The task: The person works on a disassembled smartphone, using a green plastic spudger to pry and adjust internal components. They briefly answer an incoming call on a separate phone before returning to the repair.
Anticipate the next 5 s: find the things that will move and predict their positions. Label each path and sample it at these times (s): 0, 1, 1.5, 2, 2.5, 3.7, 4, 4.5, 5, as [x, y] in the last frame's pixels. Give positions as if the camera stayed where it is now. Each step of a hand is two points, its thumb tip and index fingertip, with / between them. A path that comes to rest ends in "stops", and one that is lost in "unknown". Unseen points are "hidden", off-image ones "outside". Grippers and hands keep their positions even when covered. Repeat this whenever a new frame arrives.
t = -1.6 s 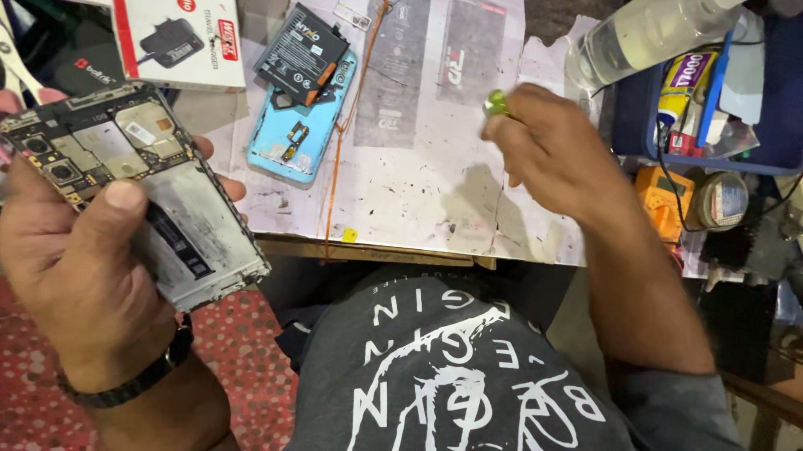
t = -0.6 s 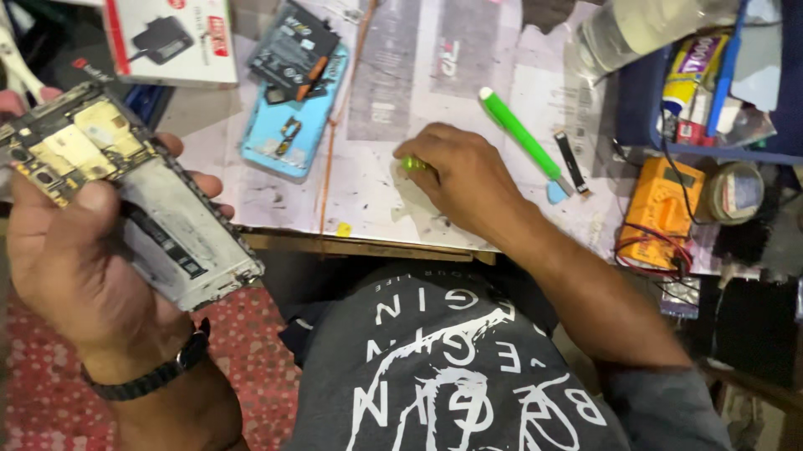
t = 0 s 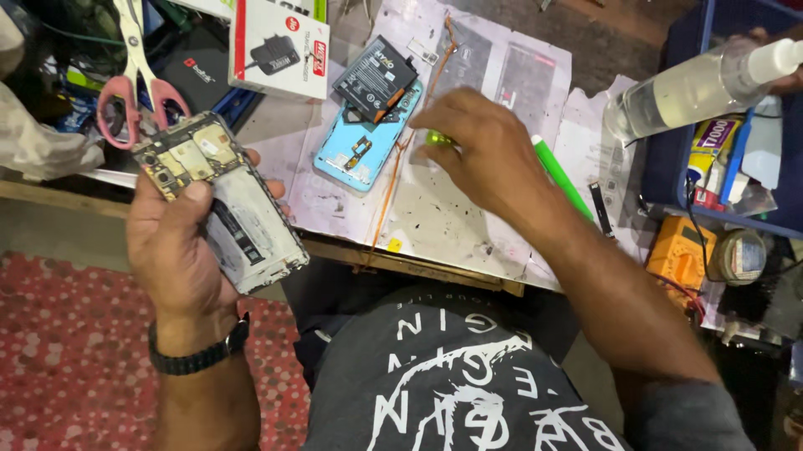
disassembled smartphone with exposed circuit board: [223, 203] [233, 211] [244, 204] [248, 209] [247, 201] [243, 208] [248, 204] [250, 211] [243, 212]
yellow-green precision screwdriver: [438, 138] [378, 117] [458, 178] [384, 172] [448, 186] [480, 233] [455, 229] [458, 219] [364, 188]
small black and gold circuit board: [358, 153] [358, 153] [358, 153] [355, 146] [375, 145] stops
left hand: [200, 186]/[203, 147] [213, 193]/[213, 154] [225, 190]/[226, 154] [232, 197]/[245, 157] [235, 195]/[242, 161] [227, 209]/[241, 186] [234, 196]/[240, 162] [230, 197]/[244, 161] [223, 196]/[242, 162]
right hand: [423, 156]/[414, 132] [380, 127]/[370, 104] [438, 176]/[421, 159] [390, 170]/[349, 147] [424, 183]/[420, 170] [471, 220]/[461, 203] [465, 216]/[461, 208] [462, 218]/[460, 198] [365, 167]/[348, 161]

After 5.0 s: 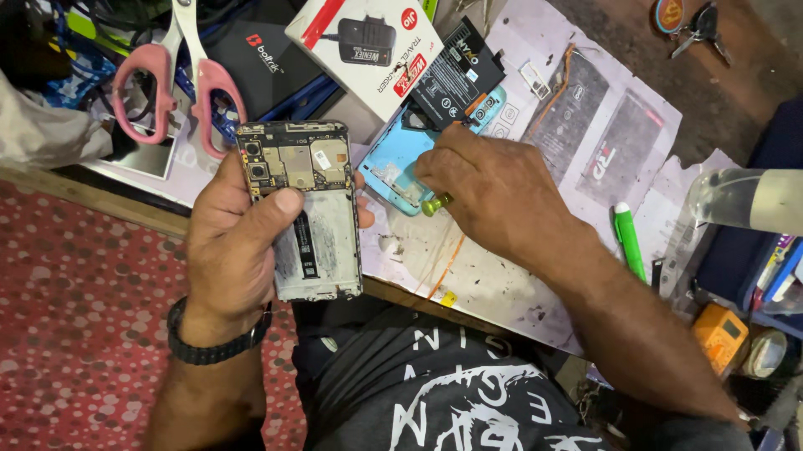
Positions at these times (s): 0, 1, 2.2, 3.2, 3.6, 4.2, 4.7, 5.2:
disassembled smartphone with exposed circuit board: [305, 210] [310, 199] [283, 208] [585, 262] [575, 256] [580, 259] [577, 256] [585, 267]
yellow-green precision screwdriver: [435, 204] [484, 241] [463, 249] [783, 263] [789, 354] [759, 391] [692, 315] [800, 382]
green utility knife with white cap: [631, 248] [631, 248] [631, 248] [725, 227] [721, 293] [718, 319] [677, 278] [733, 300]
left hand: [289, 191]/[313, 146] [296, 186]/[315, 143] [257, 193]/[276, 145] [603, 243]/[613, 223] [595, 237]/[604, 218] [597, 241]/[607, 224] [595, 238]/[607, 219] [595, 260]/[620, 230]
right hand: [441, 180]/[427, 171] [468, 209]/[452, 202] [470, 227]/[456, 211] [709, 255]/[732, 248] [712, 342]/[741, 304] [725, 348]/[729, 331] [671, 308]/[702, 286] [749, 358]/[738, 337]

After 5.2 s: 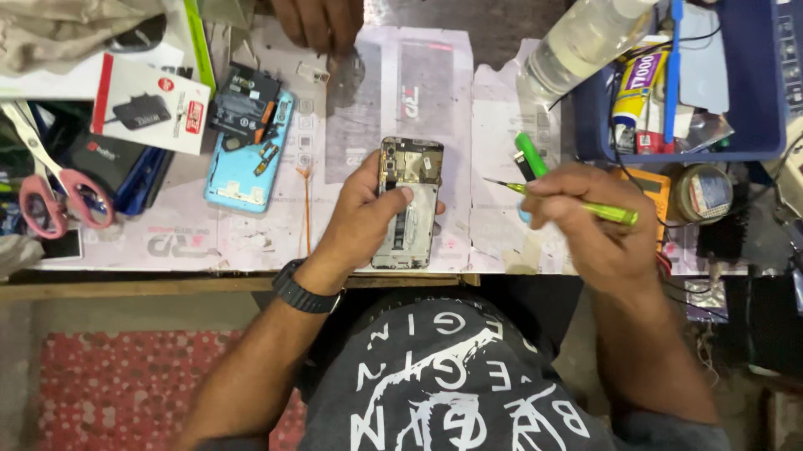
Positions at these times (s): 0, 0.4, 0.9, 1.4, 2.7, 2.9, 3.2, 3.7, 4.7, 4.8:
disassembled smartphone with exposed circuit board: [408, 203] [419, 215] [421, 223] [414, 217] [414, 219] stops
yellow-green precision screwdriver: [567, 202] [523, 204] [535, 210] [536, 224] [489, 205] stops
green utility knife with white cap: [533, 158] [533, 158] [533, 158] [533, 158] [556, 138] [516, 181] [526, 195] [550, 215] [515, 263] [510, 262]
left hand: [408, 193]/[419, 157] [411, 219]/[432, 172] [406, 223]/[439, 184] [407, 191]/[431, 175] [403, 197]/[426, 173] [403, 197]/[429, 174] [398, 192]/[429, 175] [406, 209]/[431, 180] [401, 218]/[429, 180] [401, 219]/[430, 180]
right hand: [551, 203]/[535, 191] [504, 214]/[500, 197] [505, 208]/[529, 190] [539, 234]/[549, 201] [548, 175]/[563, 169] [533, 208]/[540, 196] [540, 234]/[528, 205] [560, 244]/[544, 244] [485, 257]/[489, 239] [474, 257]/[471, 242]

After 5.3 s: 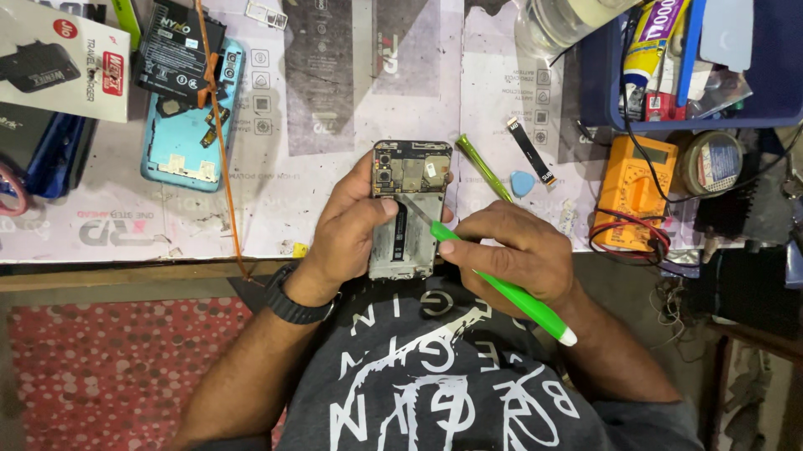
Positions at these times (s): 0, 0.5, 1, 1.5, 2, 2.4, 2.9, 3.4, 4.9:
disassembled smartphone with exposed circuit board: [408, 209] [411, 215] [425, 217] [432, 216] [430, 219] stops
green utility knife with white cap: [498, 278] [495, 278] [593, 172] [595, 157] [563, 110] [553, 101] [552, 102] [616, 127] [568, 113]
left hand: [387, 210]/[420, 158] [391, 211]/[417, 158] [404, 224]/[442, 183] [408, 232]/[444, 188] [407, 229]/[446, 183] [408, 225]/[445, 183] [405, 226]/[444, 181] [399, 221]/[436, 173] [403, 216]/[442, 179]
right hand: [457, 248]/[443, 243] [457, 248]/[441, 243] [517, 183]/[521, 157] [519, 182]/[516, 158] [512, 148]/[502, 136] [512, 136]/[497, 127] [510, 134]/[496, 127] [541, 152]/[539, 134] [534, 134]/[522, 120]

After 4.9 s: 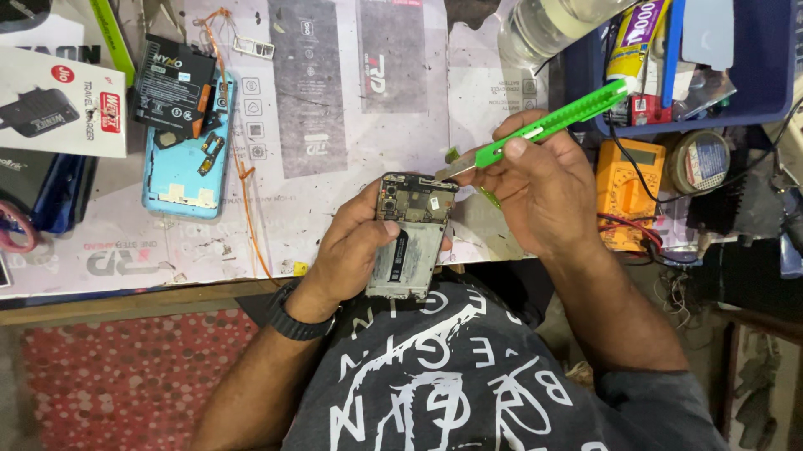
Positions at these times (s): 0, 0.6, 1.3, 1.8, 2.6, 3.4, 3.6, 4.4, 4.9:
disassembled smartphone with exposed circuit board: [410, 234] [410, 239] [399, 228] [382, 220] [386, 200] [393, 178] stops
green utility knife with white cap: [546, 127] [542, 134] [528, 135] [535, 156] [522, 196] stops
wooden drawer: [232, 292] [232, 292] [232, 292] [232, 292] [232, 292] [194, 318] [204, 342] [219, 324] [219, 324]
left hand: [390, 230]/[427, 191] [391, 234]/[430, 196] [378, 222]/[411, 178] [368, 187]/[376, 159] [207, 349]/[204, 347] [215, 311]/[229, 316] [234, 331]/[247, 339] [253, 358]/[252, 346] [239, 359]/[238, 352]
right hand: [515, 145]/[503, 132] [518, 151]/[503, 140] [527, 193]/[543, 142] [519, 210]/[543, 172] [366, 275]/[374, 260] [283, 416]/[263, 405] [255, 410]/[227, 397] [169, 322]/[133, 315] [173, 307]/[139, 318]

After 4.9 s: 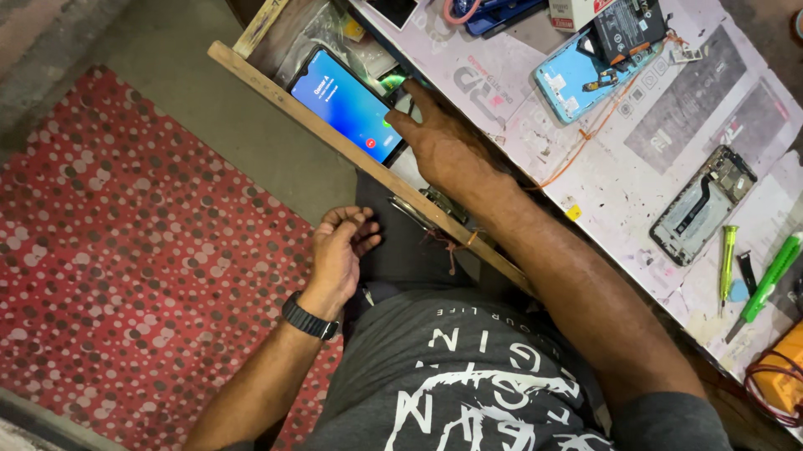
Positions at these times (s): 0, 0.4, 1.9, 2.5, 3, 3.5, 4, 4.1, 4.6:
left hand: [358, 215]/[358, 210] [361, 215]/[362, 211] [376, 215]/[393, 175] [381, 212]/[396, 183] stops
right hand: [421, 135]/[385, 117] [420, 134]/[389, 114] [390, 123]/[407, 79] [397, 123]/[412, 83] [397, 123]/[413, 84] [395, 122]/[412, 86] [395, 125]/[411, 88] [394, 129]/[403, 93] [392, 134]/[388, 108]

